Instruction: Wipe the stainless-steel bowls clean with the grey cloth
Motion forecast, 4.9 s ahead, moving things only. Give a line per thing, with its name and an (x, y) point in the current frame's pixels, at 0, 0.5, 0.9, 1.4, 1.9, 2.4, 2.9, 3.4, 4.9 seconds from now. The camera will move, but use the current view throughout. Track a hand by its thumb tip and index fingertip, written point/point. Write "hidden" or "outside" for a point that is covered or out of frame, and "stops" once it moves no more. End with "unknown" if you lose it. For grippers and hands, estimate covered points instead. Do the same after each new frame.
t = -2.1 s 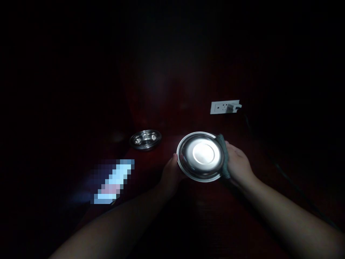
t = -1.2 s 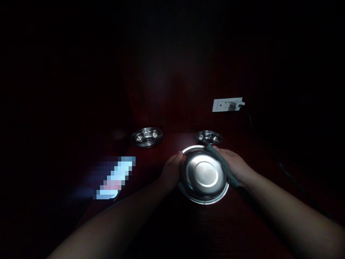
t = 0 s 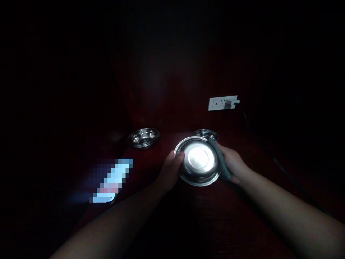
stainless-steel bowl: (198, 161) (198, 162) (199, 155) (198, 158) (200, 168) (200, 162) (200, 154) (200, 162) (194, 156)
left hand: (183, 152)/(187, 152) (184, 154)/(187, 154) (186, 158)/(188, 152) (184, 153)/(187, 152) (189, 157)/(191, 155) (186, 157)/(187, 154) (201, 173)/(193, 147) (190, 159)/(190, 149) (174, 145)/(184, 145)
right hand: (212, 141)/(207, 148) (213, 140)/(208, 149) (219, 137)/(210, 145) (214, 139)/(207, 147) (208, 143)/(205, 152) (213, 139)/(208, 146) (221, 135)/(213, 144) (214, 140)/(208, 150) (218, 141)/(210, 155)

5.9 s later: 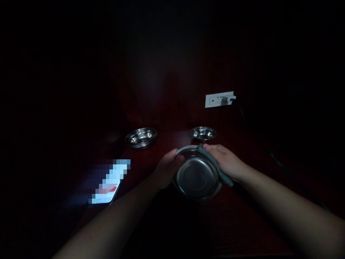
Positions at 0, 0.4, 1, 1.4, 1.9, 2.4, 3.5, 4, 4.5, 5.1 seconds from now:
stainless-steel bowl: (197, 173) (197, 153) (195, 151) (195, 151) (196, 152) (196, 154) (199, 176) (198, 181) (198, 183) (196, 153)
grey cloth: (216, 165) (222, 153) (220, 154) (219, 154) (220, 154) (221, 155) (219, 164) (217, 169) (217, 169) (218, 155)
left hand: (184, 154)/(189, 157) (173, 149)/(181, 153) (180, 155)/(184, 146) (180, 154)/(183, 144) (182, 154)/(184, 144) (184, 156)/(185, 145) (190, 164)/(192, 159) (191, 165)/(189, 167) (188, 159)/(190, 167) (177, 152)/(183, 154)
right hand: (202, 145)/(198, 158) (216, 132)/(209, 142) (216, 134)/(207, 142) (215, 134)/(207, 143) (215, 134)/(208, 144) (214, 134)/(208, 143) (203, 145)/(199, 155) (200, 150)/(195, 162) (199, 151)/(195, 162) (214, 135)/(207, 141)

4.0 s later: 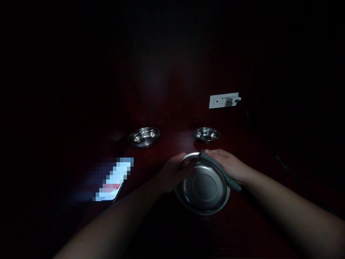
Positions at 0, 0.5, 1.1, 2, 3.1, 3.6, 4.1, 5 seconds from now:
stainless-steel bowl: (202, 183) (202, 184) (199, 154) (195, 154) (190, 152) (196, 152) (199, 152) (200, 153)
grey cloth: (221, 170) (221, 171) (222, 157) (218, 158) (213, 161) (220, 157) (222, 158) (223, 152)
left hand: (195, 166)/(193, 168) (192, 160)/(194, 168) (180, 152)/(187, 155) (175, 150)/(180, 157) (171, 149)/(176, 158) (175, 150)/(183, 154) (177, 149)/(184, 155) (179, 151)/(187, 155)
right hand: (204, 151)/(199, 163) (203, 152)/(199, 163) (218, 136)/(211, 142) (211, 141)/(208, 153) (208, 150)/(206, 157) (216, 149)/(214, 147) (219, 140)/(214, 143) (219, 136)/(212, 143)

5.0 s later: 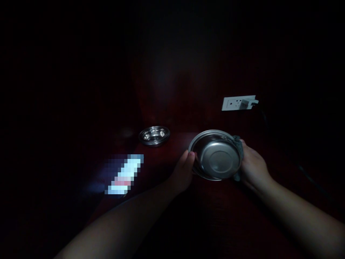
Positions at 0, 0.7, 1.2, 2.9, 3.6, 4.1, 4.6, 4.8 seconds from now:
stainless-steel bowl: (215, 155) (214, 155) (213, 157) (215, 163) (213, 162) (213, 168) (217, 181) (216, 177)
grey cloth: (240, 155) (239, 158) hidden (239, 162) (237, 162) (236, 166) (238, 170) (236, 166)
left hand: (192, 151)/(200, 156) (191, 149)/(197, 156) (190, 150)/(197, 156) (191, 150)/(197, 158) (190, 148)/(195, 158) (194, 149)/(198, 159) (200, 155)/(204, 165) (197, 152)/(201, 161)

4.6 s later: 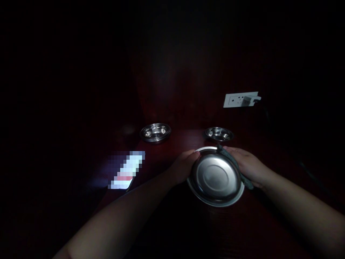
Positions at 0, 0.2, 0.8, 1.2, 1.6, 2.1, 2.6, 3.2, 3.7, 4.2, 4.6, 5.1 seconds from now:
stainless-steel bowl: (216, 176) (216, 172) (214, 152) (213, 152) (213, 156) (214, 160) (215, 164) (215, 166) (213, 161) (218, 148) (218, 147) (213, 148)
grey cloth: (237, 166) (235, 162) (238, 157) (239, 160) (239, 159) (239, 159) (238, 162) (239, 160) (238, 157) (245, 153) (245, 153) (237, 156)
left hand: (200, 151)/(204, 161) (197, 149)/(201, 157) (200, 153)/(201, 148) (200, 152)/(200, 145) (201, 152)/(201, 144) (202, 151)/(203, 145) (202, 152)/(204, 149) (195, 146)/(199, 155) (189, 143)/(196, 153) (197, 152)/(199, 152) (199, 153)/(200, 150) (203, 156)/(200, 147)
right hand: (220, 148)/(218, 152) (222, 146)/(219, 151) (234, 136)/(226, 141) (231, 137)/(225, 141) (229, 138)/(224, 141) (227, 139)/(221, 144) (226, 140)/(221, 147) (227, 140)/(220, 150) (231, 138)/(227, 145) (244, 132)/(234, 139) (244, 133)/(236, 138) (237, 136)/(226, 141)

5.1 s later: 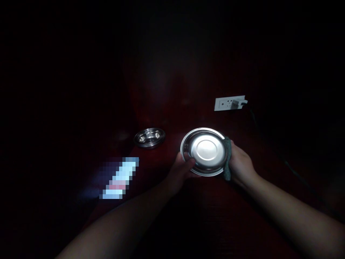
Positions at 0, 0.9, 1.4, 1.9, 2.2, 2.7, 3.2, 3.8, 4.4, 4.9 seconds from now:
stainless-steel bowl: (205, 152) (204, 162) (206, 171) (208, 181) (208, 175) (209, 149) (205, 149) (195, 152) stops
grey cloth: (228, 158) (227, 163) (226, 166) (227, 169) (226, 166) (234, 154) (227, 157) (215, 162) (213, 163) (211, 164)
left hand: (195, 160)/(193, 151) (194, 159)/(193, 149) (197, 163)/(197, 155) (201, 170)/(198, 165) (195, 162)/(198, 156) (202, 168)/(199, 150) (189, 155)/(194, 155) (173, 146)/(187, 143) (176, 147)/(183, 146) (174, 146)/(183, 145)
right hand: (226, 139)/(218, 144) (219, 141)/(213, 150) (215, 145)/(211, 158) (211, 151)/(209, 165) (214, 148)/(209, 160) (235, 135)/(224, 143) (229, 138)/(218, 146) (214, 146)/(216, 161) (210, 160)/(208, 159) (210, 161)/(207, 160)

